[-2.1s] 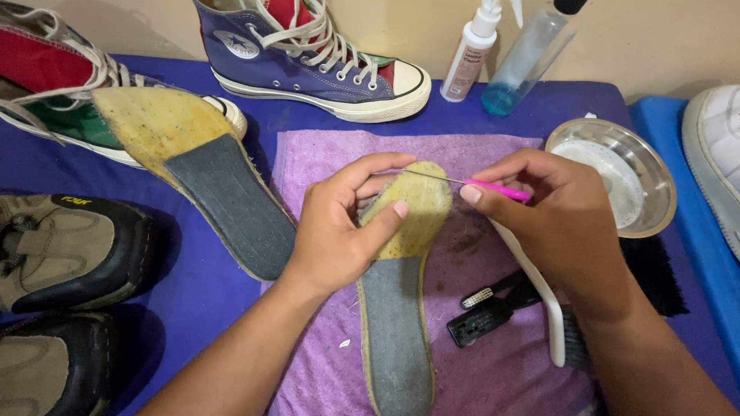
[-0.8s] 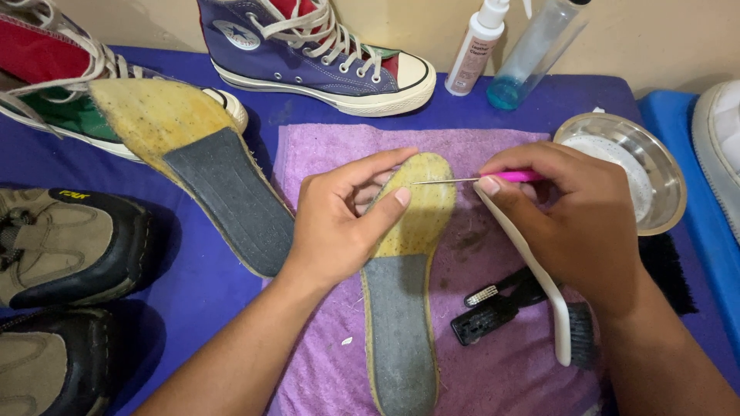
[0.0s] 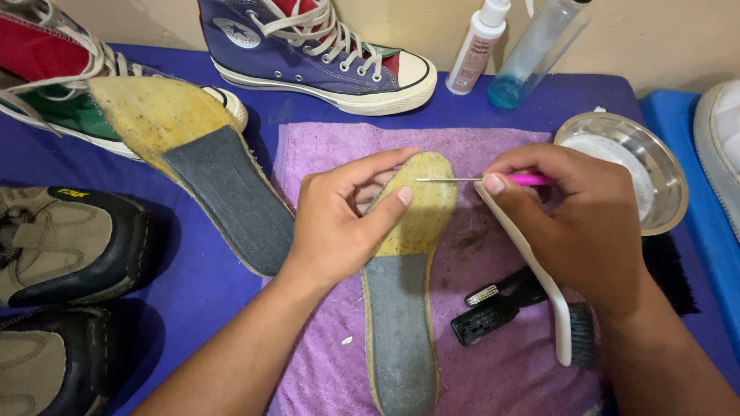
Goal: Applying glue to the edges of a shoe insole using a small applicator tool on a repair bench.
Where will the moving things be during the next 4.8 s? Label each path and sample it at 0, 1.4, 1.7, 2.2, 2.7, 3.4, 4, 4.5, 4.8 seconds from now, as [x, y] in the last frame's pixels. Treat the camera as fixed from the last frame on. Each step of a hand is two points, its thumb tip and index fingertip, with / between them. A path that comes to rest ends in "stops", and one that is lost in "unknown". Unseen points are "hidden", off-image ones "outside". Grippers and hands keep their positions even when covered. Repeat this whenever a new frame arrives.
pink-handled awl: [488, 179] [486, 183] [491, 177] [524, 148] [559, 151] [542, 157] [520, 175] stops
left hand: [408, 192]/[413, 155] [411, 191]/[413, 155] [408, 192]/[414, 155] [412, 189]/[412, 155] [422, 205]/[410, 151] stops
right hand: [488, 175]/[489, 175] [483, 182]/[483, 180] [492, 176]/[491, 174] [534, 151]/[530, 145] [575, 133]/[547, 149] [514, 167]/[484, 187] [457, 189]/[468, 185] stops

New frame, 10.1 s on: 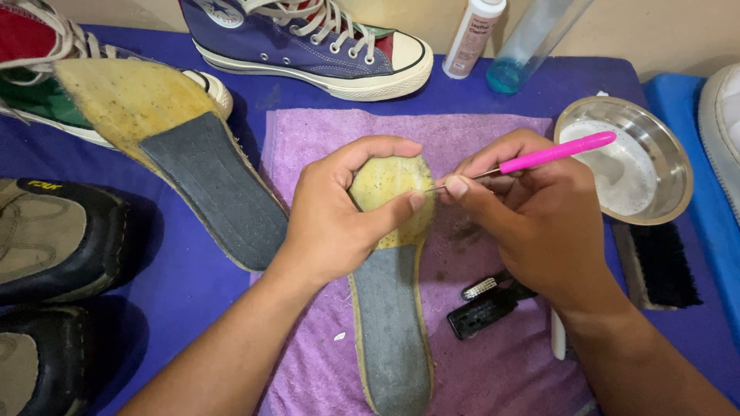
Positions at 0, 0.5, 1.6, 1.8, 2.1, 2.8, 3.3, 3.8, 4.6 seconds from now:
yellow and gray insole: [386, 265] [386, 264] [385, 266] [385, 266] [385, 265] [387, 265] [392, 263] [404, 260] [410, 257]
pink-handled awl: [517, 164] [515, 166] [526, 167] [483, 216] [483, 222] [511, 174] [533, 162] [505, 205] [526, 182]
left hand: [415, 195]/[414, 154] [417, 196]/[416, 154] [414, 186]/[409, 149] [411, 183]/[406, 149] [405, 179]/[409, 150] [384, 191]/[390, 124] [386, 163]/[380, 117] [403, 191]/[397, 125] [420, 203]/[414, 155]
right hand: [447, 180]/[462, 181] [444, 181]/[461, 185] [464, 209]/[480, 198] [448, 257]/[458, 253] [459, 259]/[462, 257] [467, 211]/[471, 209] [502, 153]/[476, 162] [445, 213]/[486, 208] [477, 175]/[467, 163]

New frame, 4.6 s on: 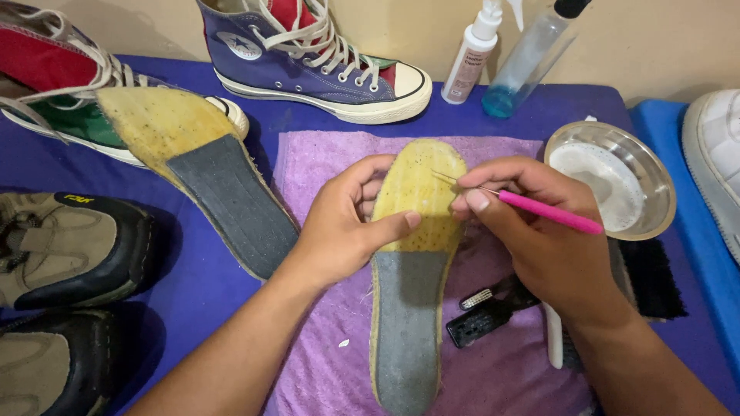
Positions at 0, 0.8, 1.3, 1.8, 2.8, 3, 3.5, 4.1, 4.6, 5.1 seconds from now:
pink-handled awl: [515, 199] [518, 178] [517, 182] [517, 182] [519, 182] [517, 183] [518, 183] stops
left hand: [420, 218]/[414, 174] [417, 222]/[430, 196] [416, 223]/[430, 203] stops
right hand: [470, 193]/[462, 181] [483, 180]/[472, 196] [473, 184]/[465, 203] [476, 182]/[464, 203] [478, 184]/[465, 204] [477, 182]/[465, 205] [475, 185]/[464, 202] [476, 182]/[465, 201] [475, 183]/[463, 204] [482, 182]/[467, 202]

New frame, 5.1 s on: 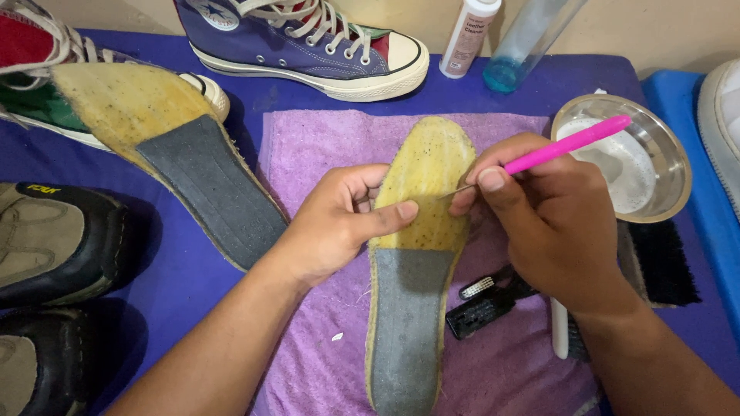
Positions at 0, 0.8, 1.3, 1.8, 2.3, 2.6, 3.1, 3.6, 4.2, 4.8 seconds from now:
pink-handled awl: [530, 159] [546, 149] [510, 167] [509, 169] [508, 164] [510, 162] [512, 161] [516, 156] [513, 155] [531, 149]
right hand: [484, 163]/[468, 186] [505, 151]/[488, 174] [468, 172]/[460, 180] [466, 174]/[459, 181] [466, 170]/[457, 180] [470, 170]/[461, 177] [469, 170]/[458, 181] [474, 166]/[466, 175] [473, 165]/[462, 173] [486, 155]/[474, 170]

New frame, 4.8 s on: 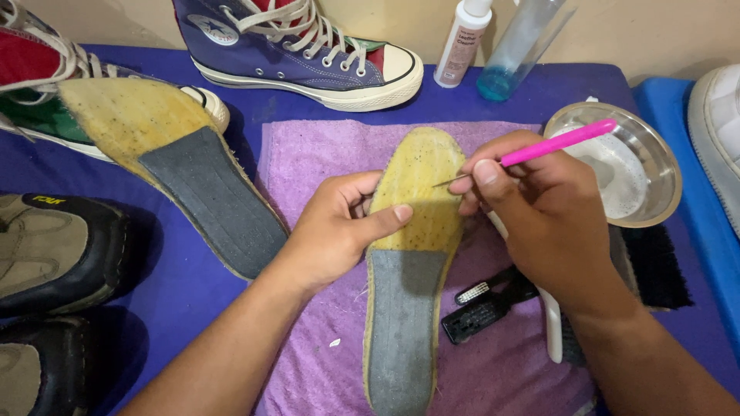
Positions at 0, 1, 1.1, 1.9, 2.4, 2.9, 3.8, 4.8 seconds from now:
pink-handled awl: [520, 156] [516, 185] [508, 184] [513, 183] [513, 245] [492, 250] [524, 179] [508, 189]
left hand: [411, 211]/[422, 195] [410, 200]/[415, 170] [410, 200]/[417, 172] [410, 201]/[418, 174] [405, 196]/[407, 174] [405, 198]/[408, 175] [411, 201]/[416, 172] [402, 189]/[411, 178]
right hand: [477, 163]/[466, 177] [484, 172]/[472, 173] [476, 175]/[471, 175] [480, 170]/[473, 177] [477, 283]/[491, 285] [465, 283]/[471, 281] [478, 180]/[478, 172] [460, 184]/[465, 184]

